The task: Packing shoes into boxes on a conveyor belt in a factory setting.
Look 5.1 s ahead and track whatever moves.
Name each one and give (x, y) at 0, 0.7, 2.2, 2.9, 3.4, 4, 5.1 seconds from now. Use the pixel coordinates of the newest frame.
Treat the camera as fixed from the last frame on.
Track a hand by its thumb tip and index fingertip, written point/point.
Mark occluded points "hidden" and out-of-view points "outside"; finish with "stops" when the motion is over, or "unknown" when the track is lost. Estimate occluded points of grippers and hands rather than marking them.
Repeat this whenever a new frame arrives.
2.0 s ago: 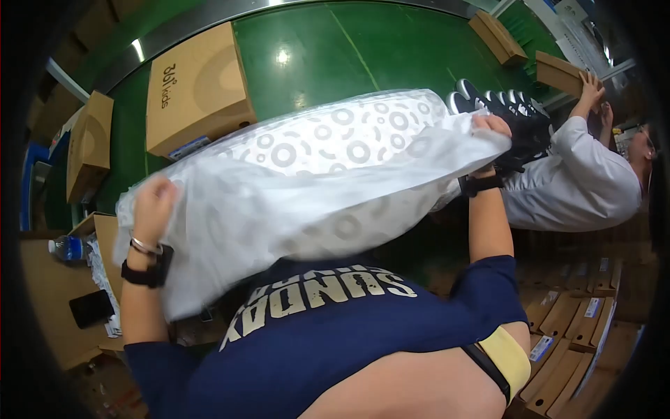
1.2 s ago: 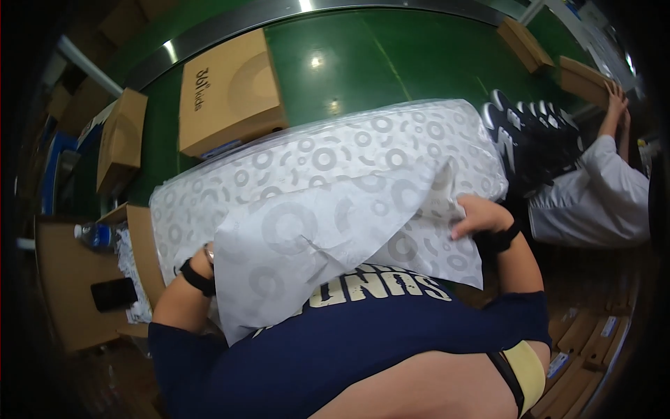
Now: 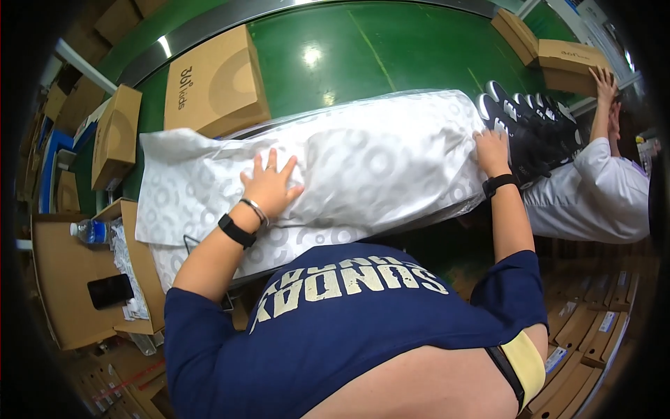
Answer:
white patterned tissue sheet: (325, 178) (317, 204) (321, 195) (314, 210) (332, 191) (339, 203) (344, 175)
left hand: (301, 188)/(296, 156) (268, 186)/(277, 154) (272, 206)/(260, 165) (260, 209)/(255, 167) (304, 185)/(308, 149) (395, 150)/(392, 133) (365, 137)/(350, 133)
right hand: (483, 139)/(479, 131) (407, 241)/(393, 231) (446, 146)/(441, 142) (440, 229)/(438, 229) (439, 138)/(436, 139) (416, 126)/(406, 121) (428, 141)/(439, 118)

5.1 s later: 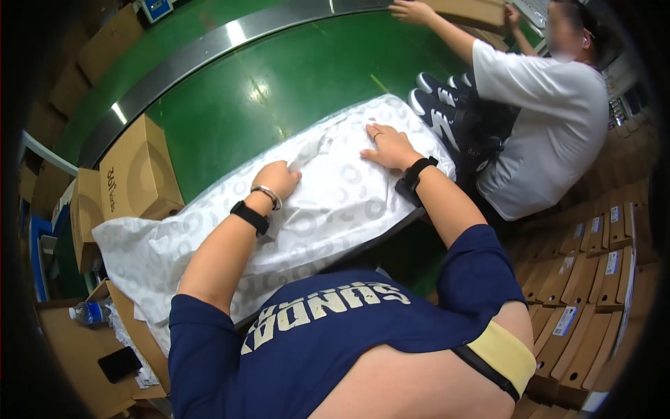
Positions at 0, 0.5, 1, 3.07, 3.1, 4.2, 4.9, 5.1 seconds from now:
white patterned tissue sheet: (288, 215) (285, 209) (275, 204) (254, 242) (253, 242) (263, 236) (255, 246) (252, 249)
left hand: (297, 173)/(284, 172) (264, 172)/(256, 179) (261, 184)/(254, 161) (203, 246)/(179, 229) (206, 245)/(182, 229) (206, 215)/(189, 205) (207, 257)/(171, 230) (216, 299)/(179, 274)
right hand: (362, 157)/(368, 130) (364, 143)/(369, 115) (364, 127)/(380, 107) (365, 114)/(381, 92) (366, 113)/(383, 92) (357, 109)/(343, 104) (374, 136)/(377, 103) (394, 165)/(393, 122)

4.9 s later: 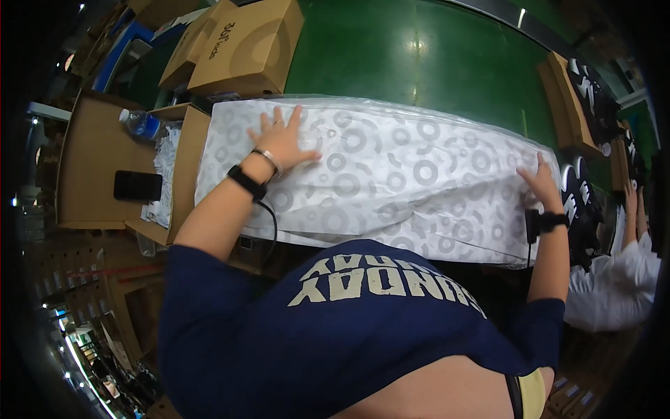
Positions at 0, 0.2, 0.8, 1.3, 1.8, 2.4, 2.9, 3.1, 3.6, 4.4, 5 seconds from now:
white patterned tissue sheet: (372, 178) (367, 178) (361, 172) (361, 172) (361, 172) (361, 172) (332, 172) (350, 101) (423, 165) (379, 173) (493, 143)
black sneaker with round tag: (589, 103) (589, 103) (589, 103) (589, 103) (476, 31) (395, 169) (384, 165) hidden hidden hidden hidden
black sneaker: (607, 108) (607, 108) (607, 108) (607, 108) (607, 108) (607, 108) (607, 108) (607, 108) (607, 108) (445, 164) (448, 177)
left hand: (318, 153)/(300, 104) (293, 194)/(274, 146) (219, 60)/(199, 53) (235, 57)/(228, 42) (406, 125)/(411, 77) (253, 169)/(240, 163) (257, 168)/(232, 143) (397, 202)/(411, 151) (409, 180)/(421, 142) (395, 152)/(408, 122) (437, 123)/(425, 84)
right hand: (521, 175)/(540, 153) (515, 210)/(539, 177) (518, 220)/(545, 185) (520, 198)/(529, 177) (496, 36)/(495, 21) (410, 116)/(424, 103) (393, 111)/(417, 85) (397, 70)/(399, 48) (512, 70)/(536, 58) (460, 226)/(460, 217) (490, 189)/(491, 181)

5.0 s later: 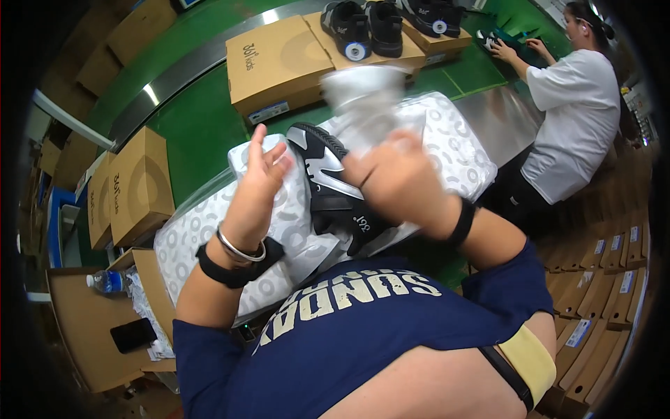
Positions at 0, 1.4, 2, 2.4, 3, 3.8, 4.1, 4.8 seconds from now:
white patterned tissue sheet: (361, 131) (309, 189) (220, 73) (237, 84) (237, 84) hidden hidden hidden
black sneaker: (335, 189) hidden (257, 105) hidden hidden hidden hidden hidden
brown 361 kids shoebox: (277, 68) (277, 68) (277, 68) (277, 68) (277, 68) (227, 90) (233, 100) (206, 113)
left hand: (290, 159)/(274, 130) (263, 187)/(227, 155) (190, 102)/(183, 96) (99, 235)/(101, 237) (109, 199)/(112, 197) (198, 114)/(184, 112) (181, 91)/(167, 93) (282, 24)/(279, 10)
right hand: (377, 171)/(373, 165) (346, 150)/(353, 119) (258, 86)/(260, 75) (316, 168)/(310, 157) (336, 118)/(340, 112) (337, 19)/(342, 10) (423, 40)/(422, 37) (374, 7)/(371, 1)

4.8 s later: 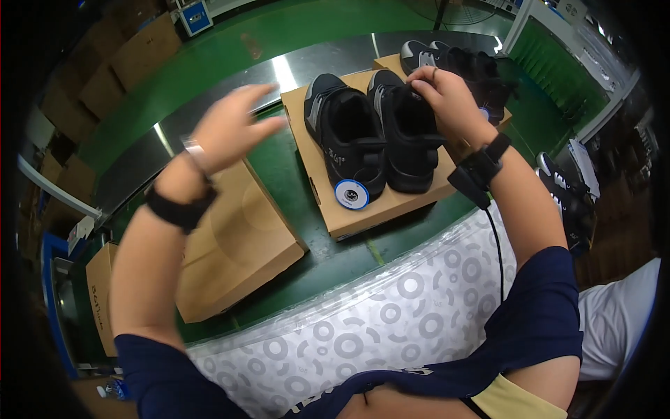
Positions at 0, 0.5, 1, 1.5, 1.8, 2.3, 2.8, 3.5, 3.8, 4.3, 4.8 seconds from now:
white patterned tissue sheet: (366, 325) (366, 325) (366, 325) (366, 325) (233, 284) (359, 308) (334, 340) (329, 336) (350, 372) (357, 336) (349, 352)
black sneaker with round tag: (345, 134) (335, 157) (252, 390) (317, 360) outside hidden hidden hidden hidden hidden hidden
black sneaker: (405, 131) (405, 131) (405, 131) (405, 131) (405, 131) (405, 131) (389, 384) (397, 363) hidden hidden hidden
brown 361 kids shoebox: (366, 173) (366, 173) (366, 173) (366, 173) (366, 173) (366, 173) (366, 173) (366, 173) (366, 173) (271, 240) outside
left hand: (272, 122)/(267, 90) (316, 119)/(300, 95) (228, 414)/(229, 371) (227, 405)/(203, 406) outside/(267, 417) (353, 388)/(345, 352) (338, 369)/(335, 339) unknown
right hand: (413, 89)/(408, 76) (349, 124)/(336, 92) (212, 392)/(188, 322) (299, 327)/(296, 296) (238, 402)/(213, 352) (374, 195)/(408, 142) (404, 400)/(400, 399) (488, 331)/(486, 325) outside/(385, 416) (365, 219)/(370, 181) (410, 387)/(395, 331)

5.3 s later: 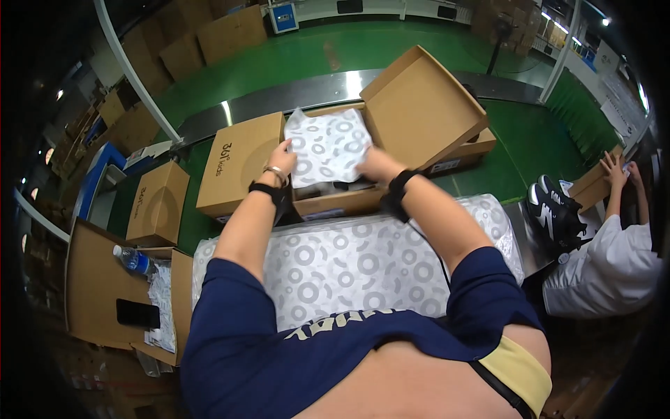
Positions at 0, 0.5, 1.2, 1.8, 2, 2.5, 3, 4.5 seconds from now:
brown 361 kids shoebox: (337, 173) (337, 173) (338, 147) (346, 148) (334, 145) (327, 147) (328, 153) (303, 169)
brown 361 kids shoebox: (466, 152) (466, 152) (466, 152) (439, 136) (421, 141) (417, 157) (405, 159) (405, 159)
black sneaker with round tag: (449, 125) (449, 125) (449, 125) (449, 125) (449, 125) (449, 125) (395, 123) (342, 274)
left hand: (290, 151)/(288, 135) (159, 278)/(154, 281) (274, 152)/(280, 156) (323, 206)/(314, 175) (389, 177)/(380, 150) (313, 209)/(315, 169) (298, 220)/(290, 189) (236, 291)/(217, 285)
right hand: (355, 166)/(356, 156) (375, 231)/(374, 221) (376, 204)/(374, 171) (442, 143)/(468, 155) (422, 155)/(450, 167) (415, 176)/(447, 186) (406, 140)/(413, 120) (357, 219)/(366, 204)

